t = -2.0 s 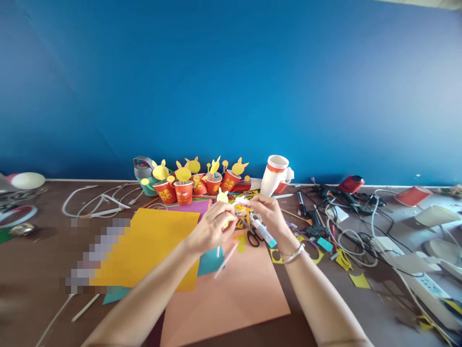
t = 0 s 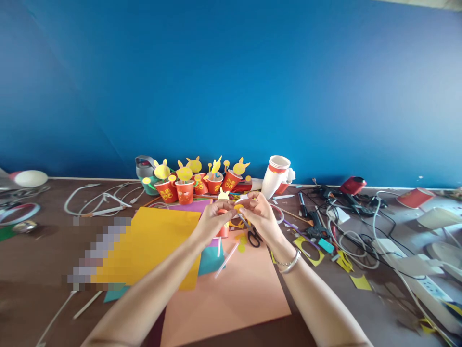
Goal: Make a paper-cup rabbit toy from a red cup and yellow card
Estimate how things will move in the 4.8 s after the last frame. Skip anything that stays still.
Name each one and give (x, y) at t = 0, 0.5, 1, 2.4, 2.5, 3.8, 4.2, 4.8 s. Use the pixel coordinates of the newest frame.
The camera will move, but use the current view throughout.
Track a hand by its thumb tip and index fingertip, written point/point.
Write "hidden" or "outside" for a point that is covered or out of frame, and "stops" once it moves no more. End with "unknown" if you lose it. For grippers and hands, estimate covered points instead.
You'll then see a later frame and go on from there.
right hand: (241, 208)/(249, 200) (240, 205)/(241, 209) (241, 206)/(242, 210) (241, 206)/(242, 217) (245, 203)/(241, 212) (252, 204)/(249, 208) (250, 205)/(246, 204) (240, 218)/(232, 202)

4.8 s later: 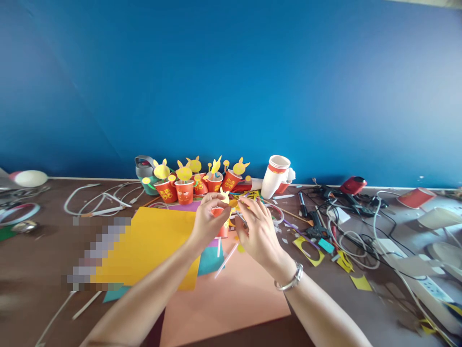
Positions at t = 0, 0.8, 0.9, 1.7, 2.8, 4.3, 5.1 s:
red paper cup with yellow rabbit head: (221, 223) (221, 223) (221, 223) (229, 230) (233, 233) (223, 218) (231, 212)
small round yellow card paw: (233, 203) (246, 199) (248, 198) (245, 203) (242, 209) (248, 217) (256, 197)
left hand: (230, 207)/(229, 210) (220, 202)/(213, 192) (214, 202)/(209, 195) (236, 208)/(233, 208) (240, 209)/(237, 210) (215, 192)/(217, 194) (235, 208)/(230, 195)
right hand: (240, 218)/(231, 202) (248, 199)/(250, 202) (251, 197)/(254, 199) (244, 201)/(242, 202) (240, 206)/(239, 210) (228, 223)/(229, 208) (238, 212)/(230, 203)

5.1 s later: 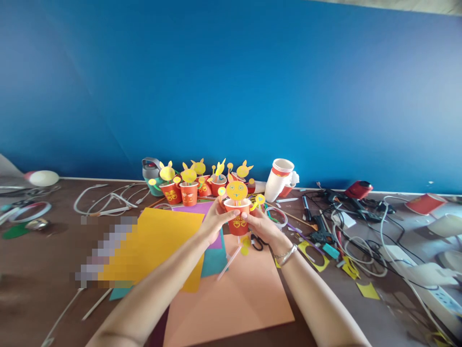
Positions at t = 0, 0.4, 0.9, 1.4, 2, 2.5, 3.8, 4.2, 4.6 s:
red paper cup with yellow rabbit head: (237, 213) (241, 226) (241, 228) (243, 229) (244, 227) (245, 228) (241, 217) (236, 210) (237, 211)
small round yellow card paw: (260, 200) (269, 225) (270, 224) (270, 224) (271, 220) (272, 225) (264, 203) (256, 192) (260, 194)
left hand: (239, 210)/(234, 197) (246, 227)/(245, 203) (249, 226)/(244, 204) (253, 227)/(244, 206) (253, 225)/(246, 203) (255, 230)/(246, 204) (245, 213)/(238, 199) (238, 206)/(230, 193) (238, 208)/(230, 199)
right hand: (242, 214)/(234, 205) (270, 191)/(254, 191) (263, 196)/(260, 197) (263, 201)/(265, 190) (261, 200)/(264, 188) (259, 201)/(262, 209) (277, 188)/(268, 186) (248, 211)/(246, 200) (254, 200)/(253, 201)

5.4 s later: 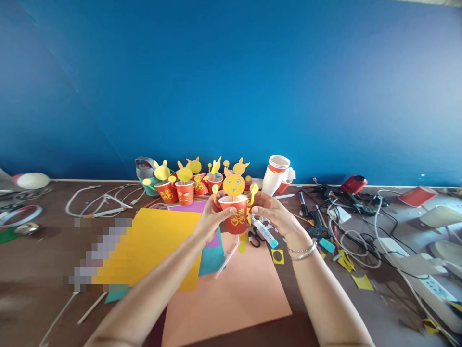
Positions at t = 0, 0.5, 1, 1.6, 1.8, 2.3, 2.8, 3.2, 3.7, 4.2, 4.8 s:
red paper cup with yellow rabbit head: (235, 210) (240, 207) (246, 208) (242, 206) (239, 207) (242, 210) (244, 217) (245, 215) (242, 210) (243, 212) (240, 223)
small round yellow card paw: (254, 189) (259, 185) (264, 184) (261, 182) (259, 184) (264, 191) (269, 198) (273, 204) (261, 191) (260, 194) (249, 203)
left hand: (236, 208)/(230, 194) (221, 195)/(222, 199) (224, 197)/(222, 203) (233, 205)/(233, 195) (237, 208)/(237, 197) (242, 216)/(238, 198) (247, 229)/(244, 205) (244, 221)/(245, 204) (239, 213)/(239, 200) (240, 214)/(241, 203) (234, 205)/(233, 198)
right hand: (250, 209)/(247, 198) (243, 216)/(241, 197) (250, 214)/(245, 200) (245, 212)/(242, 197) (248, 207)/(245, 193) (264, 197)/(266, 181) (254, 203)/(261, 213) (261, 200)/(263, 189) (259, 198)/(259, 199) (261, 201)/(257, 201) (244, 206)/(240, 209)

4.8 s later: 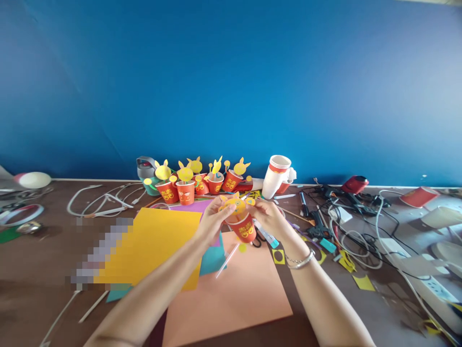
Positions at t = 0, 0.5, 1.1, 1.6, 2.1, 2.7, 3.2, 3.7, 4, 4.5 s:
red paper cup with yellow rabbit head: (241, 223) (238, 228) (231, 218) (234, 224) (233, 218) (241, 209) (241, 211) (238, 208) (242, 217) (246, 223)
small round yellow card paw: (250, 202) (254, 205) (244, 199) (245, 201) (244, 195) (257, 186) (255, 185) (255, 187) hidden hidden
left hand: (235, 204)/(234, 198) (233, 202)/(232, 202) (225, 196)/(224, 199) (229, 199)/(227, 200) (226, 195)/(224, 194) (225, 195)/(223, 196) (226, 196)/(224, 198) (239, 208)/(239, 198) (247, 225)/(245, 205) (250, 234)/(249, 210)
right hand: (245, 206)/(240, 209) (242, 211)/(237, 213) (243, 205)/(242, 207) (246, 209)/(242, 214) (233, 224)/(235, 206) (241, 212)/(242, 199) (242, 210)/(242, 201) (247, 203)/(249, 189) (256, 198)/(262, 206) (252, 200)/(262, 211)

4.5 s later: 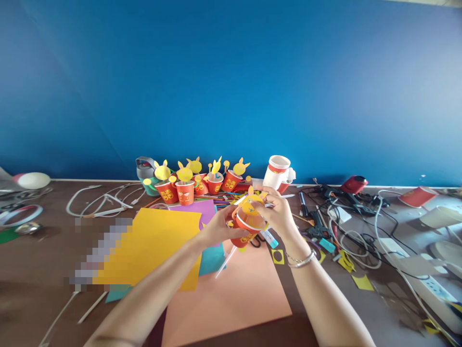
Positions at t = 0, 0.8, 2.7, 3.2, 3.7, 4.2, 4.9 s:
red paper cup with yellow rabbit head: (245, 224) (228, 199) (227, 198) (236, 205) (238, 208) (242, 210) (242, 206)
small round yellow card paw: hidden (240, 177) (238, 175) (250, 185) (247, 183) (249, 184) (244, 180)
left hand: (249, 234)/(248, 210) (228, 198)/(227, 192) (227, 197)/(226, 190) (235, 204)/(234, 195) (219, 192)/(216, 195) (222, 196)/(218, 198) (221, 197)/(218, 198)

